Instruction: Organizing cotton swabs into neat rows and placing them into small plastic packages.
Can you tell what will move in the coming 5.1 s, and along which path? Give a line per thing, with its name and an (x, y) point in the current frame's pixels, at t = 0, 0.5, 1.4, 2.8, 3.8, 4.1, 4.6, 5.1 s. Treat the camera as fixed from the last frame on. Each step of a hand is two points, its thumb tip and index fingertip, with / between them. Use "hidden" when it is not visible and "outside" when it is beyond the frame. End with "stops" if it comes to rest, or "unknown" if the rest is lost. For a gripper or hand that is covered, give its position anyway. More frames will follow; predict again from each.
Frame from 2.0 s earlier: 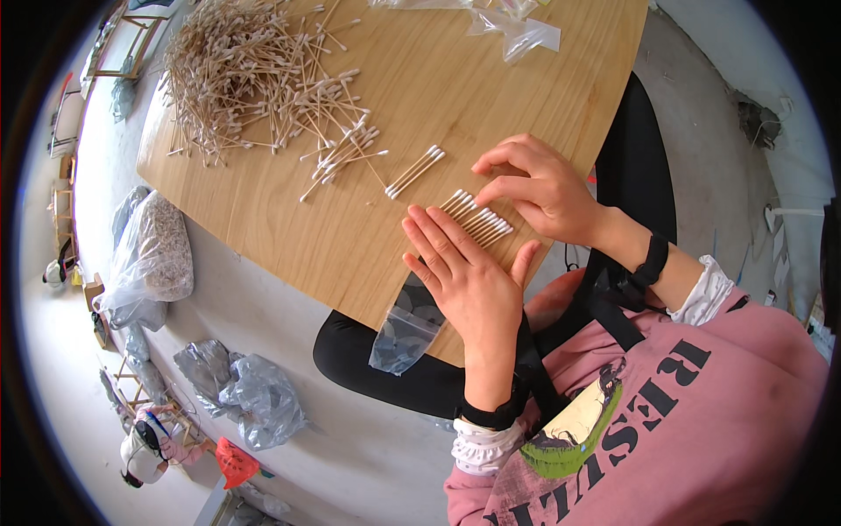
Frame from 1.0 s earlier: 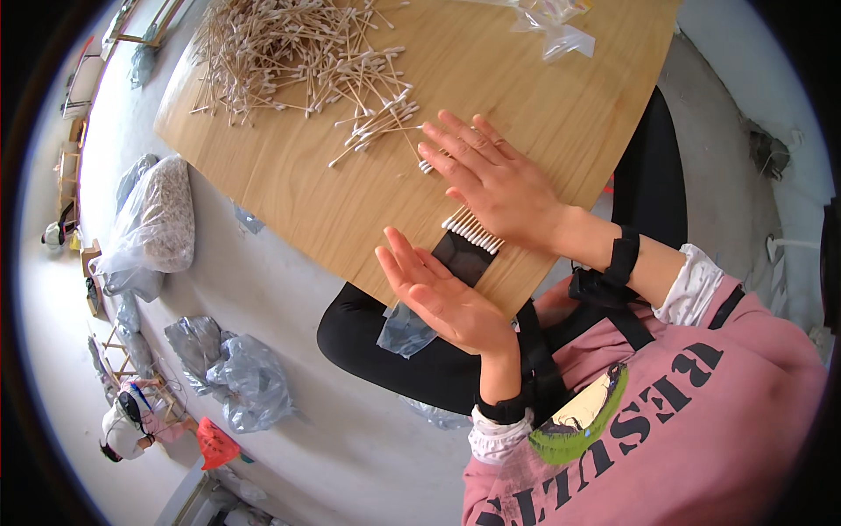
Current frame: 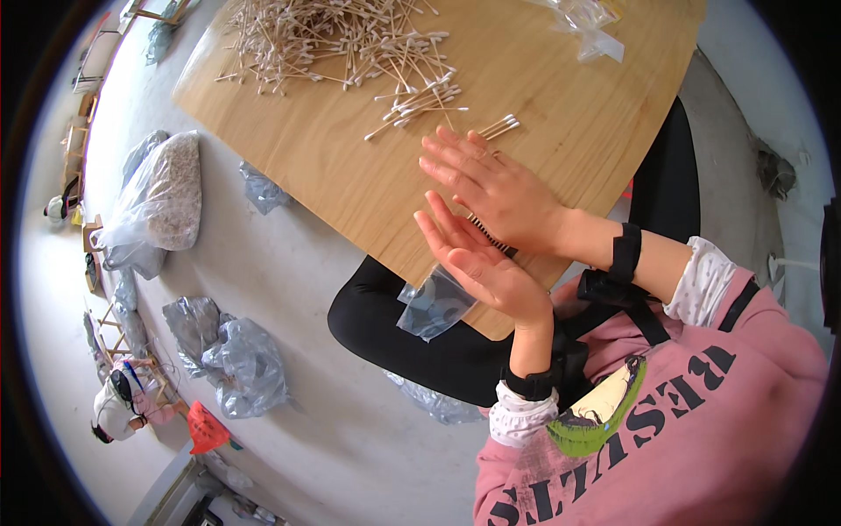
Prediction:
first row of cotton swabs: (493, 233) (482, 238) (474, 257) (459, 277) stops
small clear plastic bag: (436, 304) (436, 304) (455, 293) hidden (442, 291) (449, 281) stops
yellow label card: hidden hidden hidden hidden (613, 212) (490, 248) (499, 246) (490, 252)
left hand: (444, 258)/(420, 209) (425, 286)/(403, 239) (483, 293)/(439, 263) (507, 284)/(430, 259) (354, 288)/(352, 278) (445, 283)/(426, 284) (454, 282)/(430, 287) (453, 281)/(431, 287)
right hand: (455, 204)/(425, 164) (454, 205)/(419, 175) (445, 228)/(411, 199) (598, 65)/(583, 33) (614, 220)/(613, 209) (500, 254)/(493, 236) (509, 248)/(505, 234) (500, 251)/(493, 237)

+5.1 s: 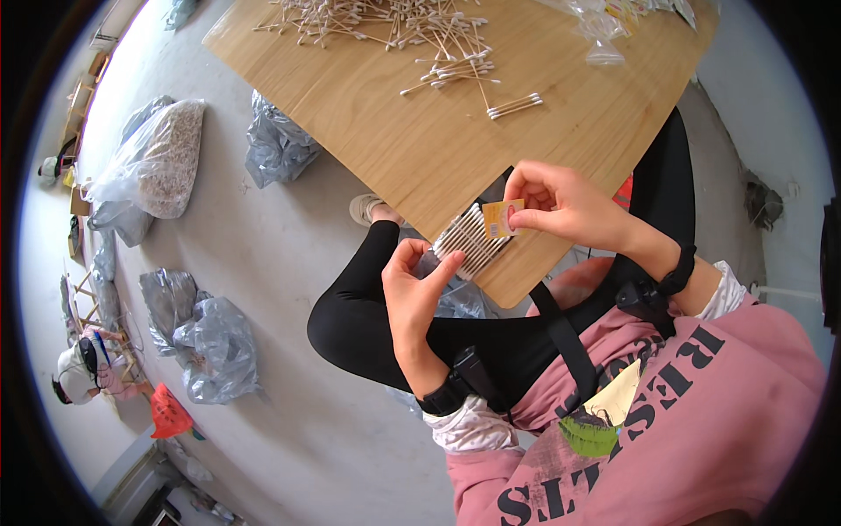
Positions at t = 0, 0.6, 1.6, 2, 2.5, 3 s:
yellow label card: (502, 218) (489, 219) (483, 227) (469, 243) stops
left hand: (459, 252)/(435, 258) (459, 248)/(437, 257) (458, 249)/(439, 254) (459, 249)/(438, 254) (459, 249)/(437, 255) (432, 253)/(422, 253)
right hand: (513, 217)/(506, 204) (494, 214)/(500, 195) (490, 219)/(500, 203) (475, 234)/(481, 218) (480, 239)/(481, 226) (514, 200)/(468, 175)

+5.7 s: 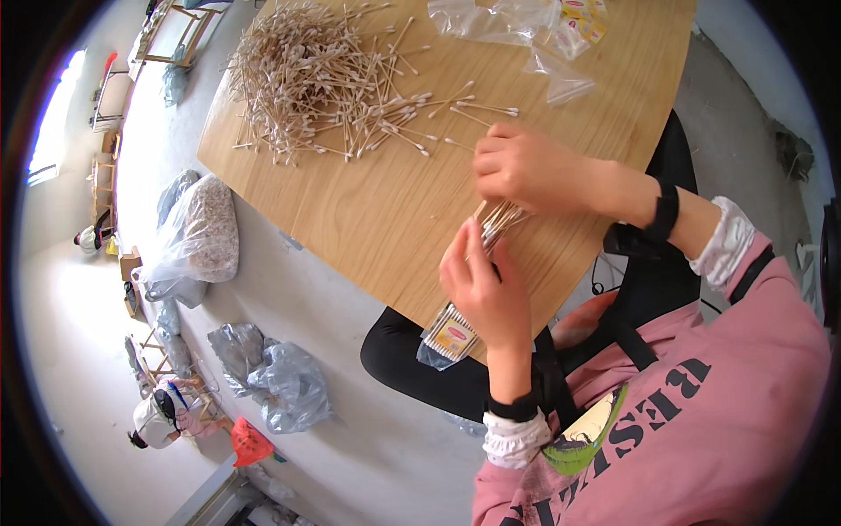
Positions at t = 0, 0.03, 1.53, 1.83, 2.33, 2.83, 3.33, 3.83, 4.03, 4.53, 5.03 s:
second bunch of cotton swabs: (499, 221) (500, 221) (546, 246) (515, 221) (511, 228) (523, 231) (514, 229) (517, 231) (518, 232) (521, 234) (508, 208)
single cotton swab: hidden hidden hidden hidden hidden hidden (585, 181) (585, 180) (569, 171) (505, 223) hidden
left hand: (504, 240)/(488, 220) (500, 247)/(479, 227) (603, 257)/(524, 233) (566, 233)/(482, 195) (534, 246)/(463, 209) (586, 242)/(499, 223) (577, 244)/(488, 221) unknown
right hand: (507, 188)/(508, 182) (507, 200)/(508, 193) (557, 180)/(547, 166) (554, 178)/(544, 167) (554, 178)/(544, 170) (553, 214)/(557, 206) (611, 175)/(604, 156) (605, 174)/(599, 154) (596, 170)/(592, 159) (533, 186)/(525, 188) (565, 165)/(553, 161)

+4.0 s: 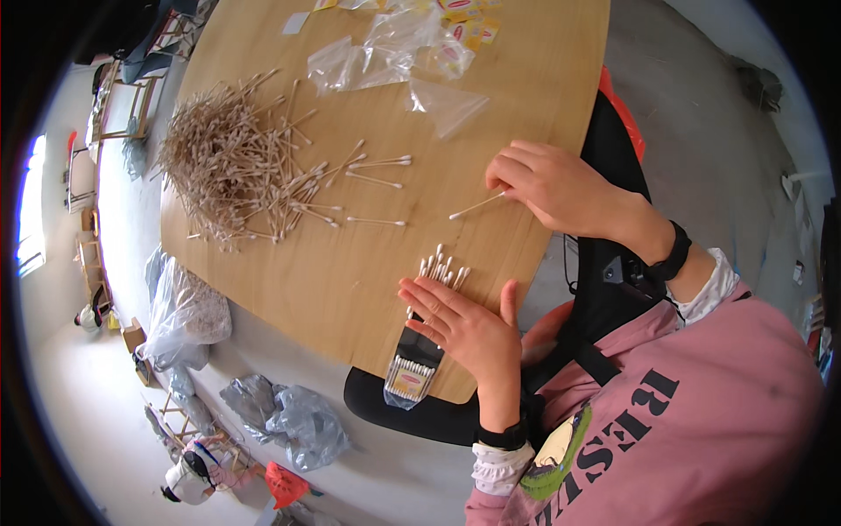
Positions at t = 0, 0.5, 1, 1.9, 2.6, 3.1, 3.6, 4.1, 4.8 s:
second bunch of cotton swabs: (442, 280) (444, 281) (428, 258) (429, 275) (426, 269) (420, 275) (424, 270) (432, 259) (415, 280)
single cotton swab: (478, 205) (427, 275) hidden hidden hidden hidden hidden hidden hidden
right hand: (509, 194)/(502, 184) (443, 233)/(433, 239) (472, 201)/(455, 203) (468, 208)/(450, 209) (459, 236)/(439, 234) (455, 241)/(434, 229) (449, 249)/(446, 244) (549, 168)/(548, 162) (611, 142)/(603, 130)

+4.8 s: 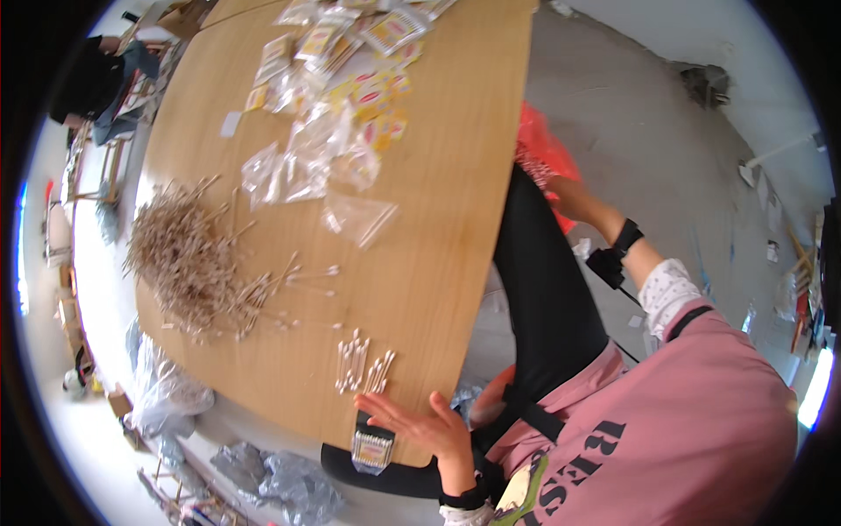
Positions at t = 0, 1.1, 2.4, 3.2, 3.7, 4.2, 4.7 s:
second bunch of cotton swabs: (363, 367) (362, 371) (344, 389) (344, 389) (344, 389) (356, 375) (367, 367)
left hand: (433, 392)/(368, 393) (444, 412)/(387, 411) (361, 392)/(313, 368) (326, 442)/(306, 400) (348, 456)/(328, 412) (434, 364)/(353, 372) (438, 343)/(353, 363)
right hand: (551, 191)/(542, 180) (387, 349)/(385, 347) (358, 323)/(349, 305) (343, 344)/(330, 322) (373, 349)/(354, 321) (367, 347)/(363, 344) (375, 340)/(375, 335)

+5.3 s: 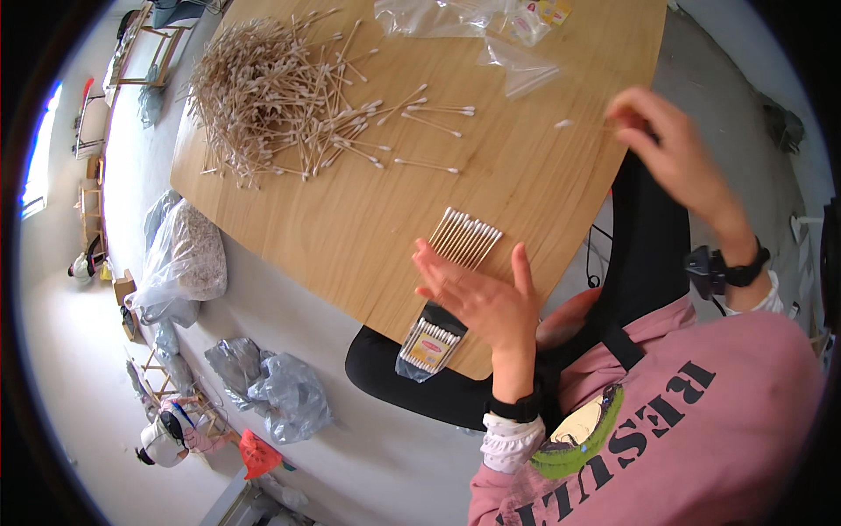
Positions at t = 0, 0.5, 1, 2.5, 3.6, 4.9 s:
left hand: (517, 244)/(426, 249) (414, 322)/(364, 310) (402, 312)/(374, 271) (426, 336)/(390, 286) (523, 261)/(424, 252) (422, 320)/(384, 269)
right hand: (625, 133)/(622, 119) (694, 113)/(692, 100) (473, 212)/(439, 183) (511, 214)/(460, 188) (525, 185)/(476, 162) (490, 226)/(443, 192)

